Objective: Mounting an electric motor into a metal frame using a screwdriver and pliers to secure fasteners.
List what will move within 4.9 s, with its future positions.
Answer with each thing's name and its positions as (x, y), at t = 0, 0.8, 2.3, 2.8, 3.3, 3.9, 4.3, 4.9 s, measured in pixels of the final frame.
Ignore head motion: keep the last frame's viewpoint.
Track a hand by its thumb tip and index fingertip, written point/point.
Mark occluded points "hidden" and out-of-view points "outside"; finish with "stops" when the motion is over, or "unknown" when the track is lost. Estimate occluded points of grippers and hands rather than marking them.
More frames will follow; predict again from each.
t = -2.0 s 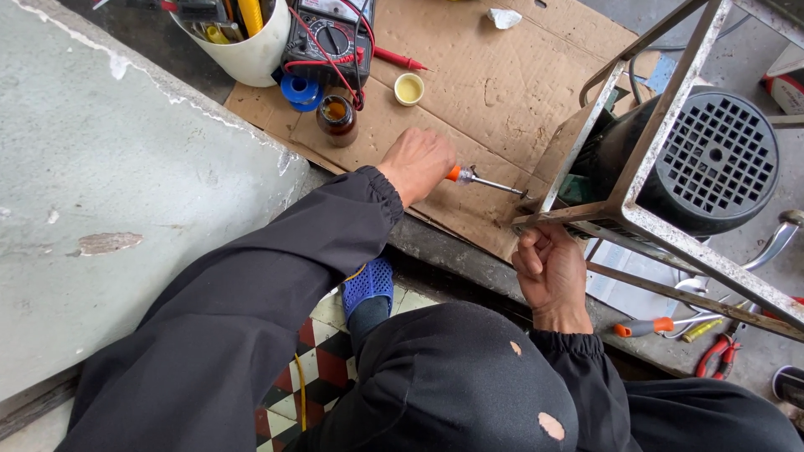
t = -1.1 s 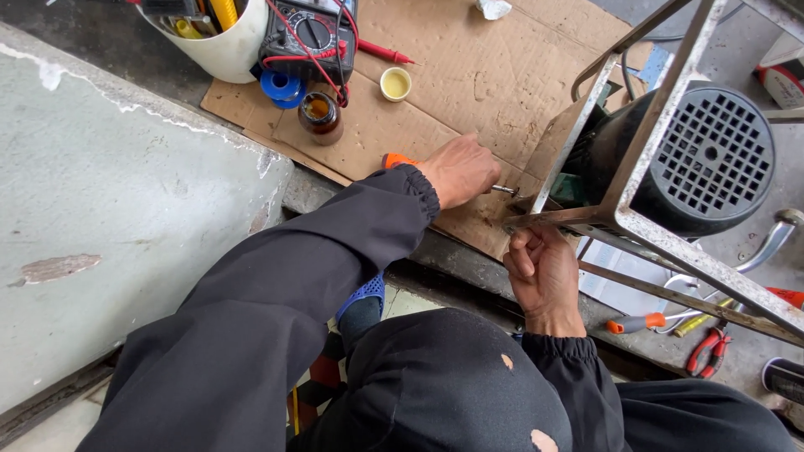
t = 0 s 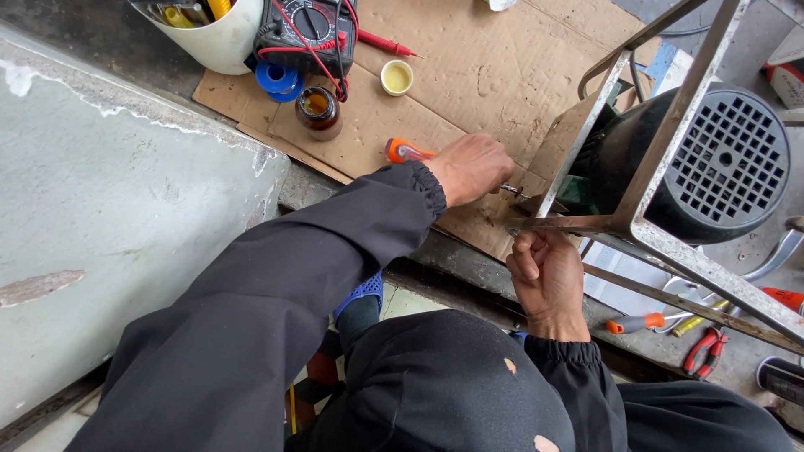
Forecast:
metal frame: (691, 163) (695, 183) (699, 192) (696, 164) (685, 160) (670, 170) (670, 168) (676, 163)
left hand: (496, 177)/(489, 181) (486, 198)/(487, 197) (495, 240)/(508, 200) (512, 243)/(513, 195) (508, 241)/(514, 195) (505, 240)/(514, 197) (505, 239)/(514, 196) (513, 241)/(516, 195)
right hand: (545, 229)/(534, 231) (531, 225)/(513, 217) (527, 227)/(525, 221) (547, 222)/(554, 224) (558, 217)/(550, 236) (551, 226)/(556, 231) (553, 224)/(557, 229) (550, 221)/(535, 224)

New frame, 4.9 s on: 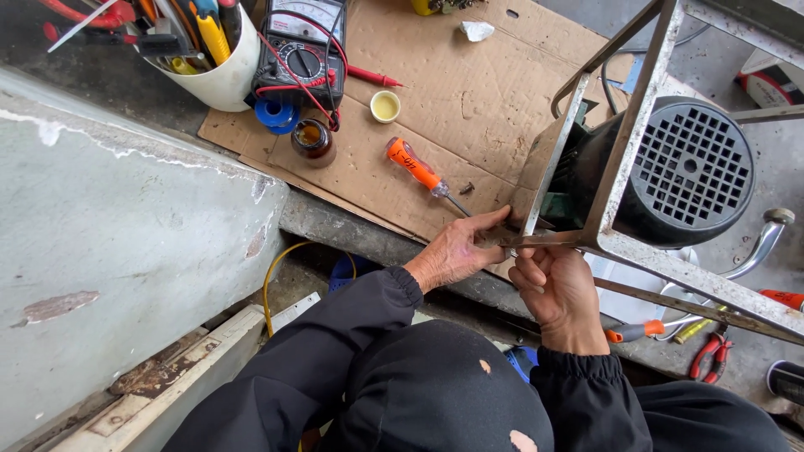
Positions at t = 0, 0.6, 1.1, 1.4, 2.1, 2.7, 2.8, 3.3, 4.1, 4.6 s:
metal frame: (666, 169) (669, 166) (673, 165) (677, 164) (679, 149) (688, 156) (686, 157) (677, 155) (540, 125) (515, 130)
black electric motor with curved handle: (666, 172) (666, 172) (666, 172) (666, 172) (666, 172) (666, 172) (666, 172) (666, 172) (666, 172) (648, 189)
left hand: (512, 255)/(512, 209) (510, 254)/(511, 209) (510, 254)/(512, 210) (508, 255)/(511, 210) (503, 247)/(513, 227) (504, 244)/(498, 249) (505, 244)/(498, 250) (500, 243)/(494, 245) (486, 250)/(504, 217) (483, 256)/(497, 218)
right hand: (548, 233)/(533, 237) (550, 224)/(537, 241) (549, 223)/(534, 242) (552, 229)/(531, 244) (547, 226)/(538, 229) (543, 229)/(537, 229) (542, 229)/(536, 230) (540, 228)/(527, 223) (599, 313)/(600, 290) (729, 195)/(716, 213)

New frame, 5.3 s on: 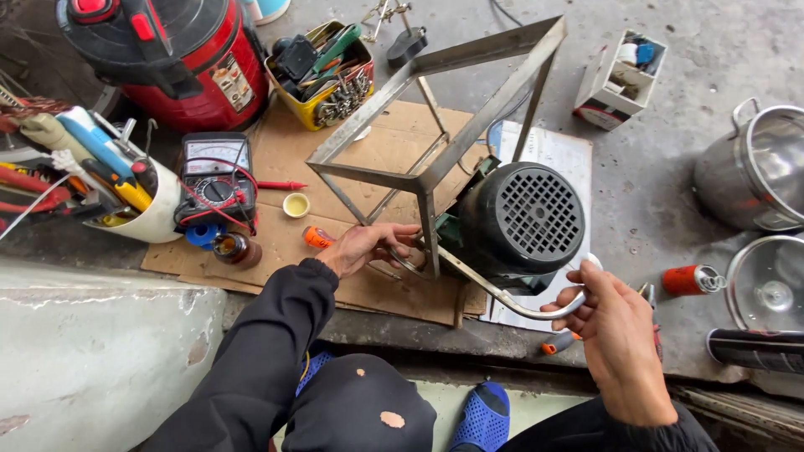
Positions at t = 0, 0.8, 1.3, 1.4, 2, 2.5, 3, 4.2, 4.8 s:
metal frame: (427, 157) (407, 122) (384, 126) (393, 130) (412, 131) stops
black electric motor with curved handle: (519, 223) (522, 208) (526, 204) (532, 209) (522, 220) stops
left hand: (392, 243)/(416, 232) (397, 184)/(410, 208) (383, 218)/(380, 224) (391, 227)/(388, 233) (428, 202)/(431, 201) (434, 200)/(438, 210) (367, 186)/(389, 177) (440, 214)/(450, 205) (438, 218)/(448, 208)
right hand: (592, 262)/(570, 273) (581, 258)/(562, 271) (581, 245)/(564, 256) (583, 245)/(565, 254) (559, 301)/(542, 285) (435, 241)/(457, 220) (430, 242)/(450, 217) (430, 233)/(446, 207) (427, 243)/(448, 215)

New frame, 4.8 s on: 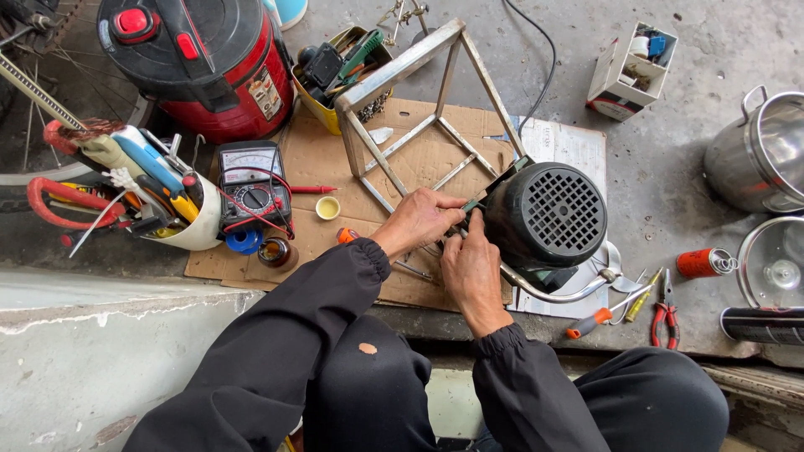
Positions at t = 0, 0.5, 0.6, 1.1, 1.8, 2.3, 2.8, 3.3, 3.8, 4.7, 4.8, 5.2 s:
metal frame: (425, 129) (425, 129) (425, 129) (425, 129) (432, 137) (492, 125) (546, 140) (550, 131) (560, 116) (583, 143) (587, 149) (602, 134)
black electric motor with curved handle: (545, 218) (545, 218) (545, 218) (545, 218) (531, 227) (566, 243) (579, 312) (557, 289) (555, 222) (574, 231) (576, 227) (563, 212)
left hand: (464, 217)/(472, 205) (459, 220)/(465, 210) (458, 218)/(462, 212) (439, 194)/(420, 224) (407, 197)/(434, 192) (448, 165)/(463, 168) (487, 142)/(492, 155) (494, 114)/(500, 132) (493, 111)/(488, 123) (487, 235)/(506, 253) (485, 232)/(504, 248) (483, 227)/(498, 237)
right hand: (455, 242)/(473, 213) (458, 255)/(476, 220) (493, 272)/(514, 220) (611, 139)/(610, 127) (527, 115)/(513, 142) (582, 113)/(558, 137) (638, 129)/(613, 165) (639, 118)/(617, 154) (638, 120)/(610, 153) (733, 111)/(678, 119) (747, 107)/(697, 124) (781, 123)/(724, 160)

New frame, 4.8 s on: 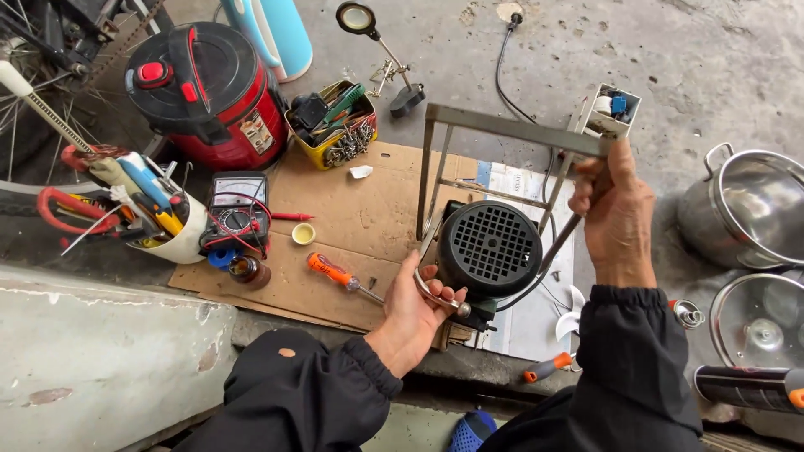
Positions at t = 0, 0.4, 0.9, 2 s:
metal frame: (505, 182) (491, 166) (478, 181) (498, 203)
black electric motor with curved handle: (487, 252) (471, 237) (460, 234) (395, 215)
left hand: (409, 253)/(427, 270) (410, 249)/(421, 259) (410, 218)/(415, 235) (365, 131)/(364, 168)
right hand: (622, 148)/(590, 162) (624, 161)/(590, 193) (639, 169)/(583, 201) (602, 245)/(546, 219)

